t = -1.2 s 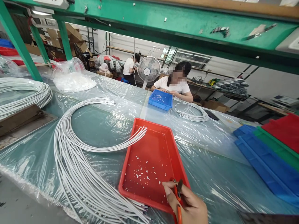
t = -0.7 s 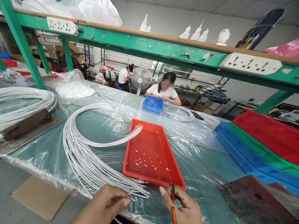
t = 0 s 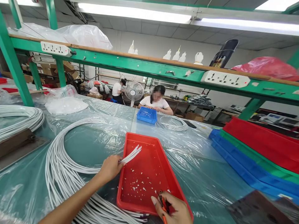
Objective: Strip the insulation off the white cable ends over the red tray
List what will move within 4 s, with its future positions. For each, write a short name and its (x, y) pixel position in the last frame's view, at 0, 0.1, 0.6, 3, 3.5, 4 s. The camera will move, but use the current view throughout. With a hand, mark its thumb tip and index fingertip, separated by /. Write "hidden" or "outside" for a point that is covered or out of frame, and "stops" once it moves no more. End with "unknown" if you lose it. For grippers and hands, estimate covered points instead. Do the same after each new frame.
orange-handled scissors: (164, 206) (157, 191) (147, 156) hidden hidden (165, 179)
single white cable: hidden hidden hidden (128, 155) (126, 160) (127, 167)
left hand: (124, 162)/(121, 165) (122, 164)/(122, 167) (135, 168)/(138, 170) (136, 158)/(137, 164) (139, 165)/(141, 172) (140, 168)/(142, 165)
right hand: (153, 197)/(165, 211) (149, 182)/(158, 192) (139, 151)/(143, 156) unknown

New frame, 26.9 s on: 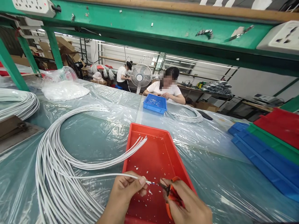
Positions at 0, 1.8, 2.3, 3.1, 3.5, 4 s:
orange-handled scissors: (171, 193) hidden (167, 205) (172, 191) (177, 197) (175, 202)
single white cable: (114, 174) (117, 160) (119, 157) (120, 161) (121, 167) hidden
left hand: (146, 177)/(147, 187) (148, 179)/(149, 189) (149, 179)/(152, 193) (145, 175)/(147, 184) (147, 175)/(142, 187) unknown

